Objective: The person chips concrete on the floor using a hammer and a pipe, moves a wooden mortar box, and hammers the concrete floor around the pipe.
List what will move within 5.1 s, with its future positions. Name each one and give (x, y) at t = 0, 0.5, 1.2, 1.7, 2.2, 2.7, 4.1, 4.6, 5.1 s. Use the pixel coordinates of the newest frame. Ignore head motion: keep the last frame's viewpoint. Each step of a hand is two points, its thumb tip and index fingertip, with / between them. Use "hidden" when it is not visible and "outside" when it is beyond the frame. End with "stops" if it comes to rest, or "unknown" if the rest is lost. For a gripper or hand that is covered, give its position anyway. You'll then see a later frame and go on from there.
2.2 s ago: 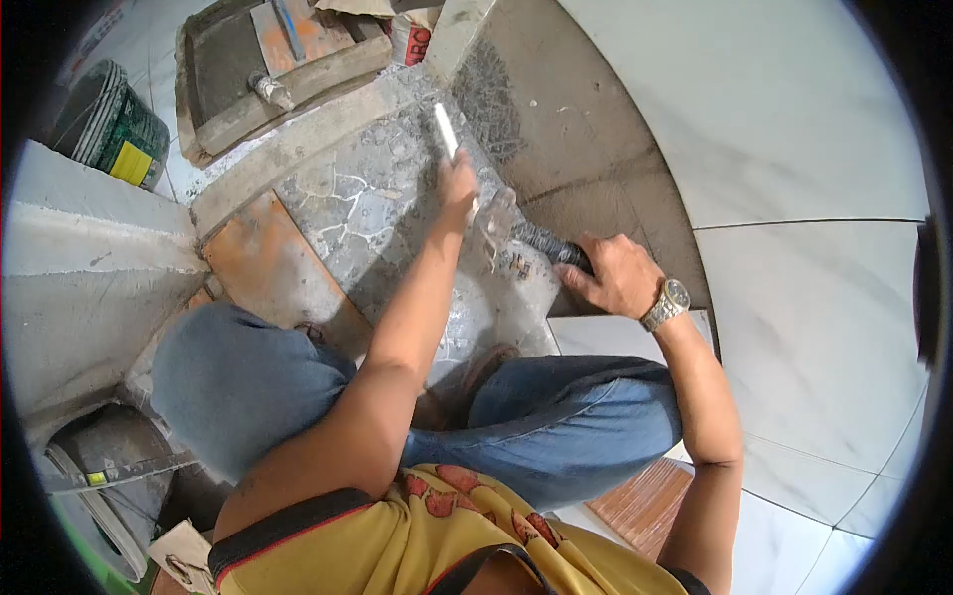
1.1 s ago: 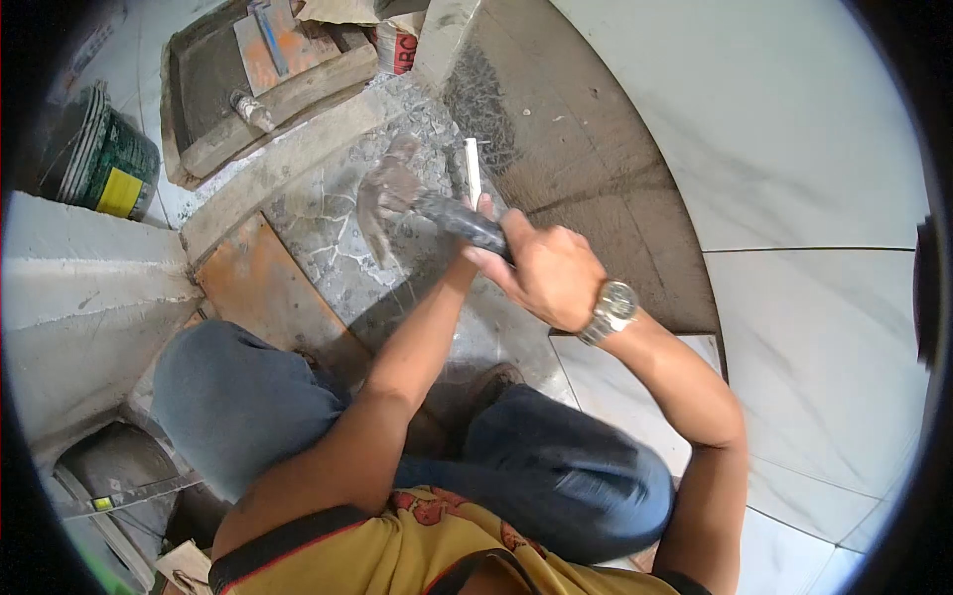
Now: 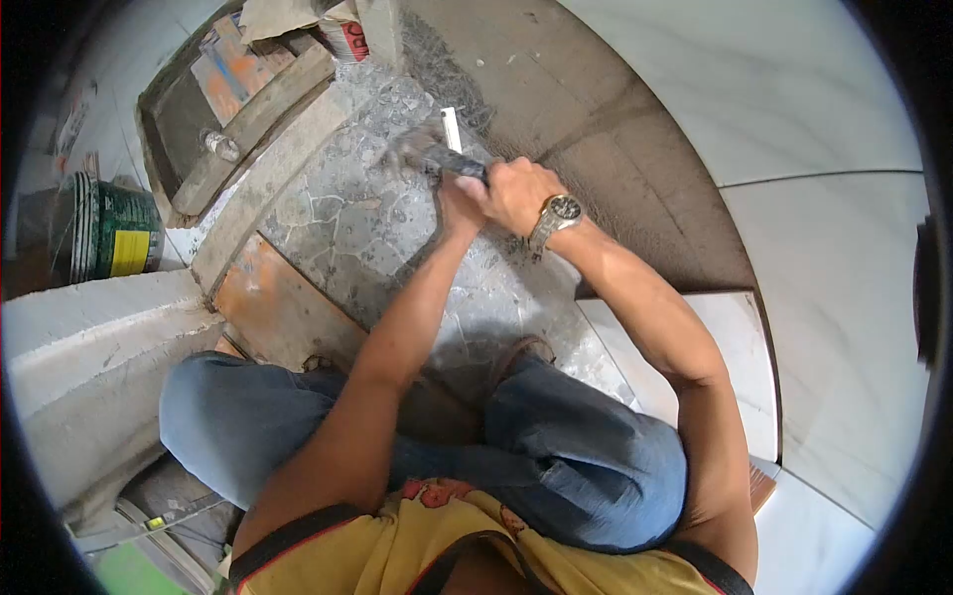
claw hammer with black grip: (451, 161) (428, 181) (474, 165) (474, 158) (439, 198) (437, 203) (470, 163) (462, 180) (414, 176)
short white pipe: (454, 146) (458, 160) (460, 142) (459, 138) (442, 156) (451, 169) (466, 170) (460, 155) (457, 159)
left hand: (487, 173)/(467, 165) (483, 183)/(468, 171) (487, 186)/(463, 175) (482, 181)/(457, 175) (457, 160)/(451, 174) (465, 177)/(466, 190) (494, 181)/(480, 175) (483, 188)/(467, 178) (478, 188)/(477, 186)
right hand: (461, 181)/(497, 185) (440, 207)/(478, 181) (482, 181)/(513, 199) (482, 183)/(508, 199) (452, 230)/(474, 238) (453, 238)/(474, 243) (466, 197)/(509, 198) (470, 204)/(508, 215) (434, 213)/(474, 195)

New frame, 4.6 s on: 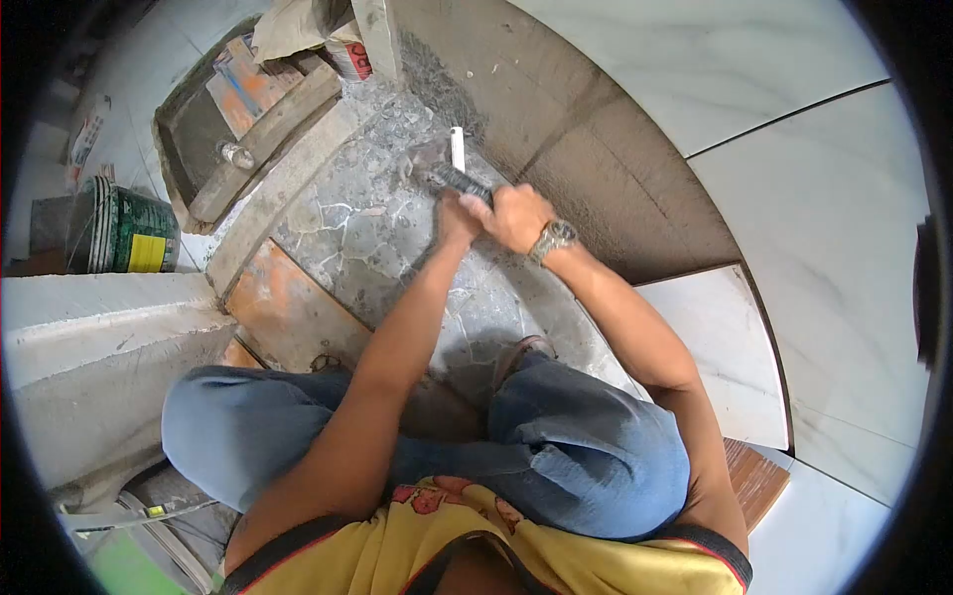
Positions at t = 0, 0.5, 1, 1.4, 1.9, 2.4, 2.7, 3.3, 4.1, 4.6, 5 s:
claw hammer with black grip: (457, 180) (411, 174) (445, 164) (453, 165) (394, 113) (440, 141) (344, 75) (459, 146) (373, 112) (355, 126) (331, 113)
left hand: (481, 193)/(466, 185) (475, 192)/(476, 192) (486, 186)/(480, 188) (482, 182)/(473, 186) (469, 179)/(458, 188) (464, 184)/(458, 193) (463, 183)/(457, 190) (461, 188)/(453, 190) (457, 178)/(468, 191) (463, 182)/(471, 194) (461, 185)/(467, 197)
right hand: (464, 200)/(501, 212) (429, 205)/(467, 190) (458, 190)/(495, 191) (459, 192)/(497, 190) (407, 142)/(462, 138) (447, 142)/(496, 147) (353, 106)/(417, 110) (456, 145)/(510, 153) (390, 139)/(450, 135) (367, 159)/(425, 141) (330, 151)/(390, 130)

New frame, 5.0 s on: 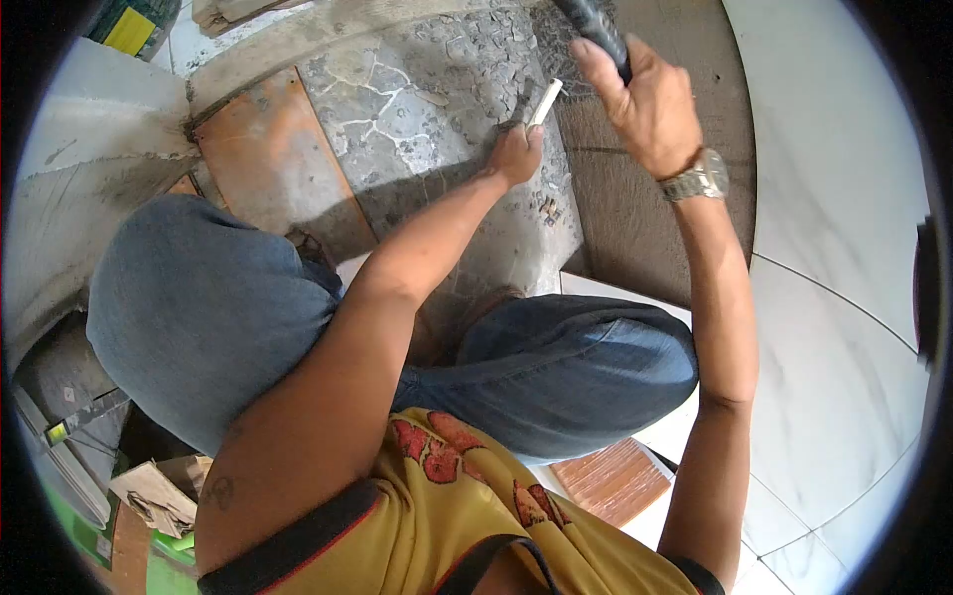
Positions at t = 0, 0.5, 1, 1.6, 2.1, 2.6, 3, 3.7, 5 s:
claw hammer with black grip: (587, 18) (595, 55) (582, 99) (585, 103) (589, 84) (591, 116) (576, 149) (441, 248) (445, 254)
short white pipe: (535, 123) (537, 127) (535, 132) (536, 129) (536, 130) (531, 132) (480, 64) outside hidden
metal masonry trowel: outside outside outside outside outside outside outside outside (284, 62)
left hand: (539, 128)/(526, 138) (541, 132)/(526, 136) (542, 135)/(526, 139) (540, 134)/(525, 137) (544, 138)/(526, 141) (537, 140)/(521, 142) (497, 71)/(482, 74) outside outside
right hand: (576, 55)/(607, 75) (584, 93)/(609, 110) (587, 128)/(615, 141) (595, 126)/(627, 151) (593, 122)/(623, 149) (591, 140)/(619, 165) (589, 173)/(612, 171) (465, 260)/(468, 237) (319, 105)/(326, 73)

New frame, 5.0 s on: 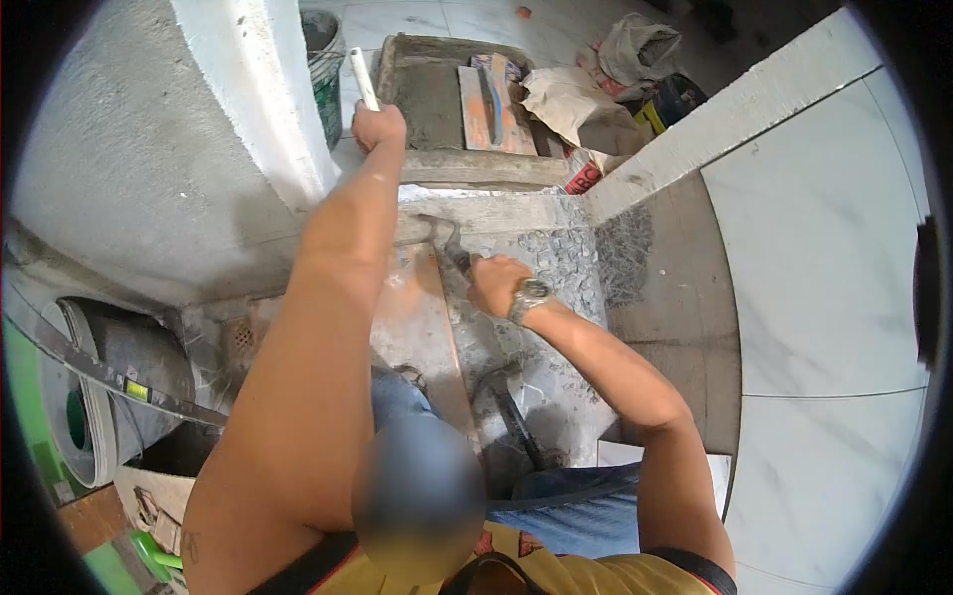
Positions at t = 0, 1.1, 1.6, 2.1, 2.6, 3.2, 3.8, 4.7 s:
short white pipe: (371, 101) (461, 90) (436, 101) (431, 99) (384, 93) (449, 97) (434, 97) (439, 98)
metal masonry trowel: (453, 245) (593, 224) (592, 261) (581, 296) (600, 435) (585, 407) (609, 402) (591, 350)
left hand: (380, 108)/(370, 107) (476, 94)/(462, 94) (449, 104)/(437, 104) (448, 107)/(431, 110) (402, 102)/(382, 103) (459, 113)/(448, 105) (445, 109)/(431, 98) (452, 110)/(442, 103)
right hand: (476, 286)/(479, 265) (567, 241)/(574, 246) (583, 296)/(593, 289) (575, 329)/(584, 325) (573, 444)/(584, 452) (562, 418)/(560, 416) (589, 418)/(595, 423) (577, 374)/(587, 375)

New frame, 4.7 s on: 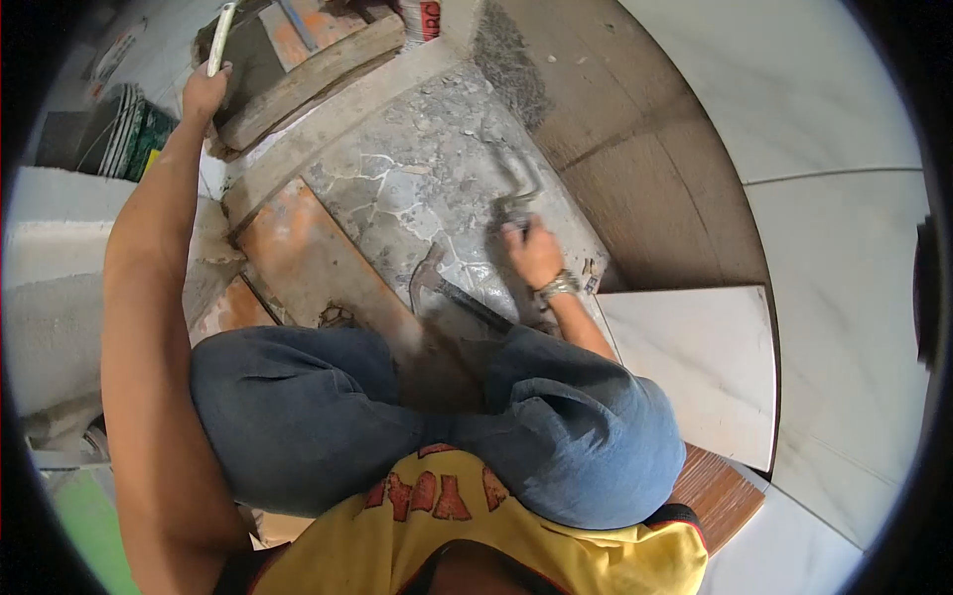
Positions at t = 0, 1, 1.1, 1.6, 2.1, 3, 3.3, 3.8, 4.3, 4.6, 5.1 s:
short white pipe: (213, 65) (207, 80) (215, 79) (248, 73) (267, 56) (225, 63) (234, 61) (244, 62) (274, 55) (261, 55) (291, 38)
metal masonry trowel: (520, 193) (488, 110) (484, 112) (444, 135) (478, 164) (530, 233) (496, 141) (436, 102) (470, 99) (473, 148) (489, 122)
left hand: (228, 65)/(223, 64) (221, 77)/(216, 85) (228, 79)/(224, 83) (259, 79)/(256, 78) (280, 63)/(271, 64) (243, 66)/(237, 72) (248, 61)/(239, 64) (259, 63)/(252, 68) (288, 60)/(281, 61) (274, 61)/(266, 66) (307, 48)/(298, 50)
right hand: (511, 230)/(531, 226) (469, 133)/(485, 142) (463, 130)/(479, 137) (437, 167)/(453, 164) (473, 197)/(490, 198) (493, 228)/(487, 240) (474, 167)/(487, 175) (424, 131)/(443, 136) (459, 116)/(474, 117) (468, 180)/(483, 177) (477, 140)/(485, 142)

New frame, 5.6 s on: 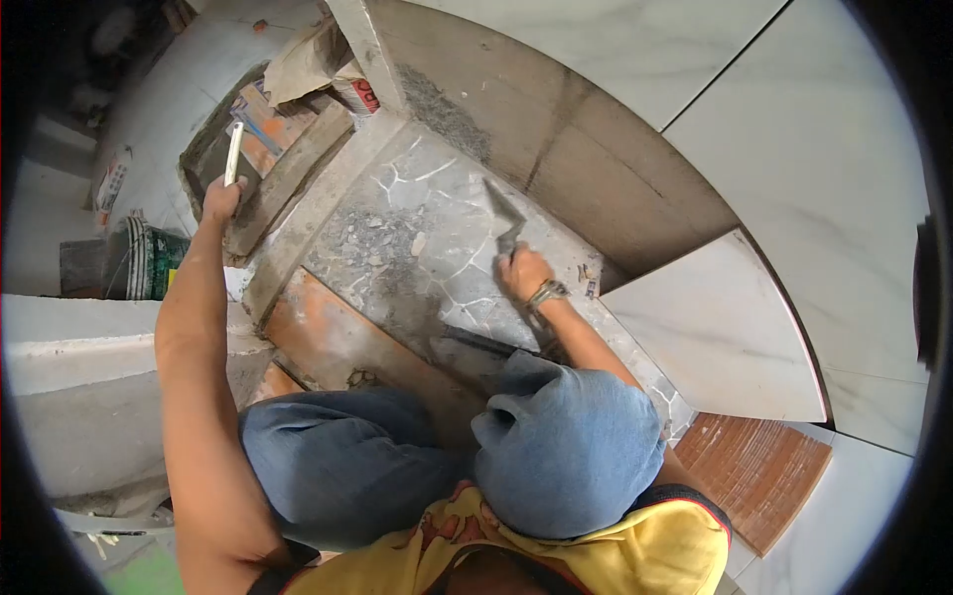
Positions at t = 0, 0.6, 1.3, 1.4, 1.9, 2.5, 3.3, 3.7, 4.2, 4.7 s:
claw hammer with black grip: (476, 341) (476, 341) (476, 341) (476, 341) (476, 341) (476, 341) (480, 336) (468, 342) (447, 293) (460, 211)
short white pipe: (231, 176) (248, 156) (215, 198) (216, 195) (226, 182) (236, 165) (256, 166) (359, 130) (384, 168) (431, 164)
metal masonry trowel: (511, 228) (483, 236) (553, 316) (585, 309) (578, 304) (327, 318) hidden hidden (264, 304) (264, 304)
left hand: (243, 179)/(239, 188) (261, 160)/(255, 168) (229, 197)/(224, 207) (230, 195)/(225, 204) (240, 184)/(234, 193) (254, 167)/(246, 171) (265, 162)/(265, 165) (363, 135)/(364, 128) (389, 163)/(395, 176) (440, 165)/(443, 174)
right hand: (497, 258)/(512, 253) (478, 272)/(491, 267) (563, 358)/(571, 345) (583, 352)/(593, 340) (592, 340)/(604, 330) (377, 341)/(369, 311) (508, 360)/(516, 341) (503, 371)/(506, 350) (451, 326)/(461, 322) (463, 233)/(490, 239)

